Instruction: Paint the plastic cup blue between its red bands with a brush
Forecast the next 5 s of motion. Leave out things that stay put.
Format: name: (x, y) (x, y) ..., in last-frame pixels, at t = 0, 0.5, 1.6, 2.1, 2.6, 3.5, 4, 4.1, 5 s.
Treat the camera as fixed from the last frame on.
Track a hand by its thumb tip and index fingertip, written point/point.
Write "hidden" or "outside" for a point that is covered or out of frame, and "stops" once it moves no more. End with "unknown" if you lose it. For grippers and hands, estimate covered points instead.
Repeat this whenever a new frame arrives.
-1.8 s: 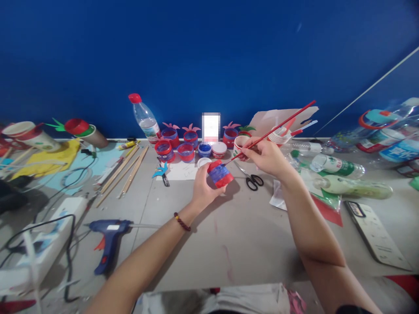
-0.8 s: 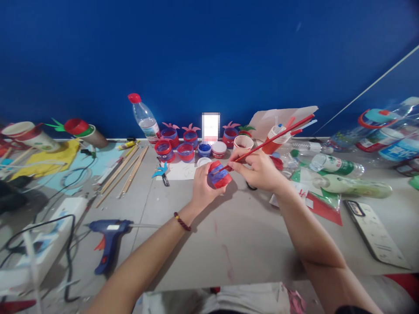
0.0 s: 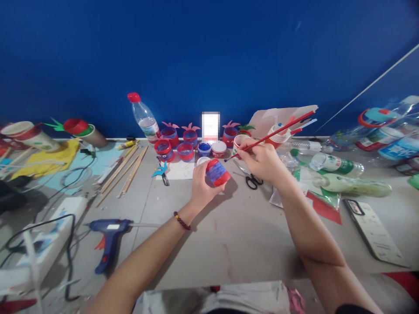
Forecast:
long red paintbrush: (269, 136) (259, 150) (260, 149) (252, 150) (258, 143) (263, 140) (261, 143) (261, 146) (256, 148)
right hand: (240, 151)/(239, 158) (230, 163)/(228, 168) (231, 159)/(229, 165) (224, 166)/(223, 173) (234, 155)/(232, 161) (234, 159)/(235, 167) (235, 157)/(233, 163) (234, 159)/(233, 164) (228, 165)/(226, 173)

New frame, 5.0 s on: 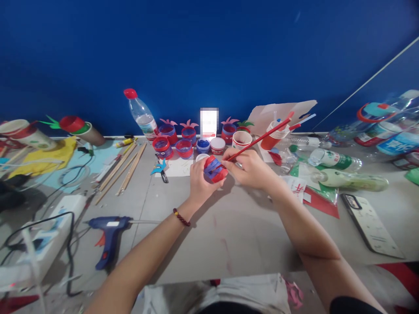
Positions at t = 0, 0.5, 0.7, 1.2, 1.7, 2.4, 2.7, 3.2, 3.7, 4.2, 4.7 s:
long red paintbrush: (253, 144) (259, 138) (251, 150) (246, 156) (260, 138) (257, 149) (248, 148) (258, 138) (255, 143) (250, 148) (255, 139)
right hand: (225, 161)/(224, 169) (234, 151)/(231, 159) (228, 158)/(227, 164) (220, 170)/(220, 177) (231, 155)/(230, 162) (229, 162)/(227, 169) (222, 168)/(220, 176) (231, 157)/(231, 164) (231, 159)/(229, 165) (221, 168)/(220, 176) (232, 156)/(232, 164)

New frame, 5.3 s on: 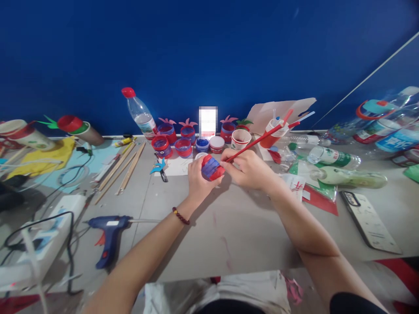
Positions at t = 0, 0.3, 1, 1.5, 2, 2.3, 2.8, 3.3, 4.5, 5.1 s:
long red paintbrush: (250, 146) (248, 143) (259, 134) (260, 138) (256, 135) (255, 137) (254, 141) (246, 144) (248, 144) (255, 141)
right hand: (224, 162)/(224, 168) (221, 162)/(222, 169) (235, 150)/(232, 156) (225, 162)/(226, 168) (233, 152)/(232, 158) (232, 153)/(230, 159) (226, 160)/(226, 167) (222, 161)/(225, 171) (220, 161)/(221, 167) (226, 155)/(225, 161)

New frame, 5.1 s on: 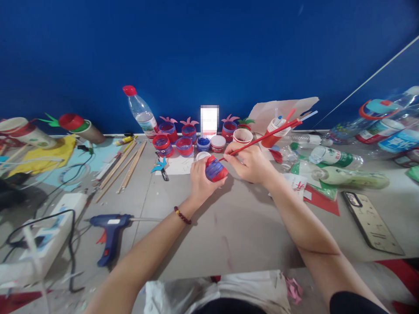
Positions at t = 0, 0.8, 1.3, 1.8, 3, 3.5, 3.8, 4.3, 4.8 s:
red and blue painted plastic cup: (216, 169) (216, 170) (215, 170) (214, 171) (196, 193) (213, 169) (211, 172) stops
long red paintbrush: (258, 140) (252, 143) (248, 154) (243, 154) outside (350, 127) (285, 135) (262, 137) (253, 143)
left hand: (226, 177)/(211, 158) (226, 178)/(211, 159) (226, 178)/(210, 159) (225, 176)/(213, 162) (215, 199)/(194, 169) (220, 181)/(202, 157) (219, 182)/(203, 161) (219, 182)/(204, 162) (219, 183)/(206, 164)
right hand: (228, 154)/(227, 160) (226, 157)/(225, 163) (221, 163)/(220, 169) (217, 167)/(215, 172) (297, 139)/(284, 139) (260, 140)/(255, 142) (239, 152)/(235, 156) (227, 156)/(226, 158) (222, 160)/(222, 164)

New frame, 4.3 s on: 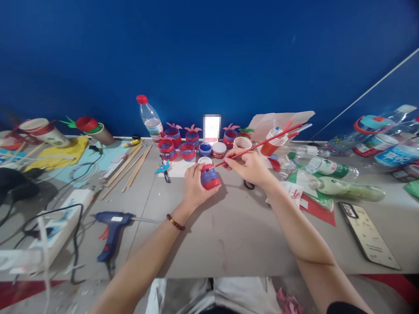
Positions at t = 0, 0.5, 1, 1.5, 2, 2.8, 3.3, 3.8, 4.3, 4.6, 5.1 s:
long red paintbrush: (257, 146) (249, 150) (253, 146) (250, 152) (262, 147) (259, 156) (258, 151) (252, 161) (249, 163) (256, 159) (250, 166)
right hand: (226, 161)/(225, 163) (222, 164)/(221, 168) (229, 160)/(228, 166) (220, 166)/(219, 171) (231, 161)/(229, 166) (222, 169)/(220, 175) (226, 165)/(224, 171) (222, 168)/(220, 174) (218, 174)/(215, 178) (224, 169)/(222, 174) (220, 172)/(219, 177)

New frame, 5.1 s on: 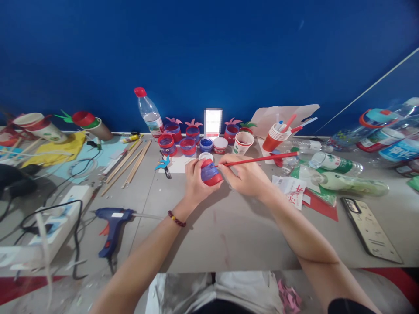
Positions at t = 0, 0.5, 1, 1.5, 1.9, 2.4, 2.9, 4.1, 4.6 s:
long red paintbrush: (254, 160) (256, 154) (262, 149) (260, 157) (268, 151) (260, 162) (256, 152) (257, 156) (254, 151)
right hand: (222, 166)/(221, 172) (221, 166)/(218, 170) (228, 158)/(226, 162) (222, 166)/(220, 171) (228, 163)/(226, 167) (221, 167)/(220, 173) (227, 161)/(225, 165) (220, 169)/(219, 176) (227, 163)/(226, 168)

